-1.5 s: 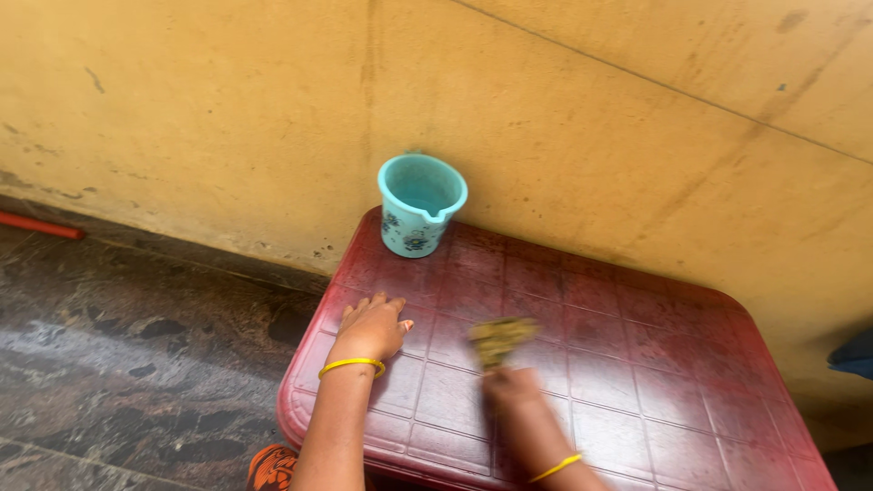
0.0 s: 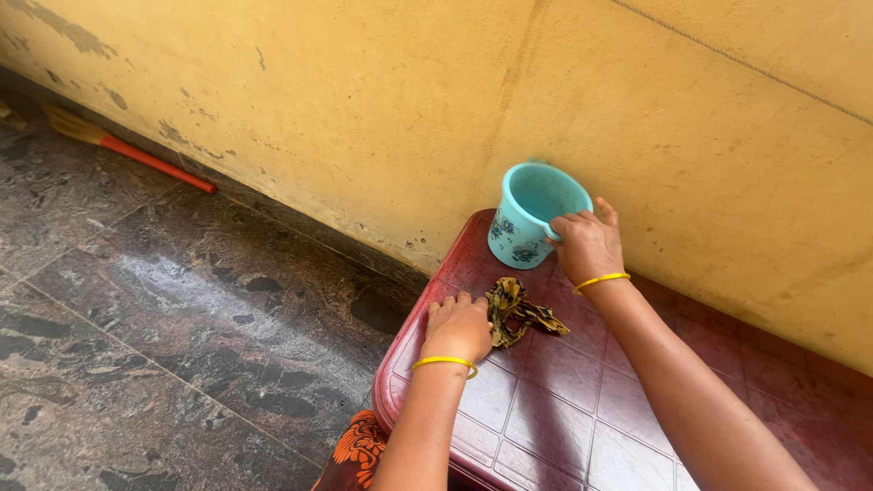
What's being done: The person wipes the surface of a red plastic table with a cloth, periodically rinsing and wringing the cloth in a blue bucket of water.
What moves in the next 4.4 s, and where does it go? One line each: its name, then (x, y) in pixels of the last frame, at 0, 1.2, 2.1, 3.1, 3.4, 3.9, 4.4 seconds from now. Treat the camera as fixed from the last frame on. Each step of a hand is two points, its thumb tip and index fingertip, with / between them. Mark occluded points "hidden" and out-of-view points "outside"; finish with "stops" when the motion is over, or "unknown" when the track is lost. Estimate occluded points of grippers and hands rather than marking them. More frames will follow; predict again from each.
light blue plastic bucket with floral print: (536, 215) (675, 282) stops
yellow and black patterned cloth: (517, 312) (517, 261) (594, 298) (543, 242) (477, 221) (463, 390) (517, 270)
left hand: (489, 328)/(479, 310) (473, 326)/(462, 313) (488, 327)/(467, 307) (494, 339)/(473, 313) (479, 318)/(469, 296) (433, 303)/(431, 288) (444, 310)/(445, 272)
right hand: (549, 241)/(554, 230) (501, 301)/(494, 288) (548, 334)/(544, 326) (542, 247)/(541, 233) (495, 245)/(471, 233) (496, 389)/(463, 385) (541, 253)/(548, 253)

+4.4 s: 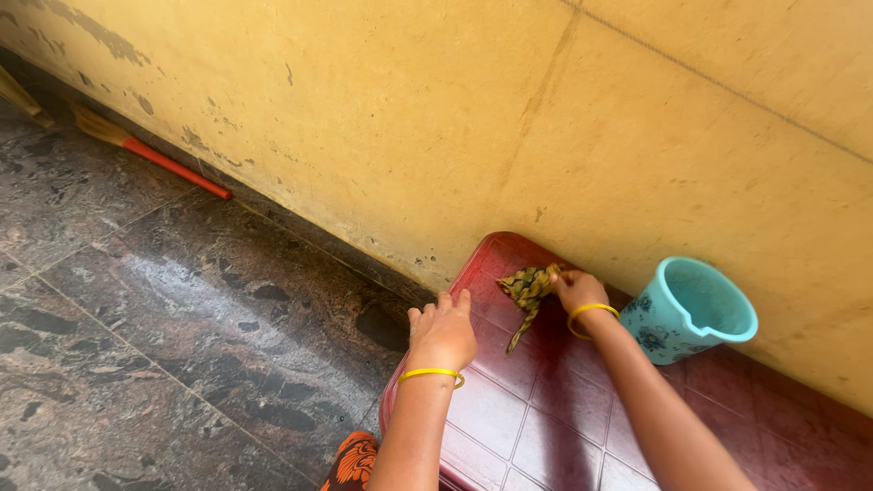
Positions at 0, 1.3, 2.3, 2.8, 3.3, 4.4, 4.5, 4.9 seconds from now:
yellow and black patterned cloth: (529, 291) outside (403, 381) outside (738, 482) (700, 434) (732, 411) (776, 273)
left hand: (457, 329)/(459, 291) (474, 344)/(467, 335) (485, 325)/(475, 285) (492, 335)/(491, 308) (512, 356)/(514, 332) stops
right hand: (554, 274)/(562, 275) outside (475, 416)/(459, 402) outside (800, 473)/(785, 436) (720, 447)/(725, 421) (780, 423)/(789, 402) (823, 303)/(848, 284)

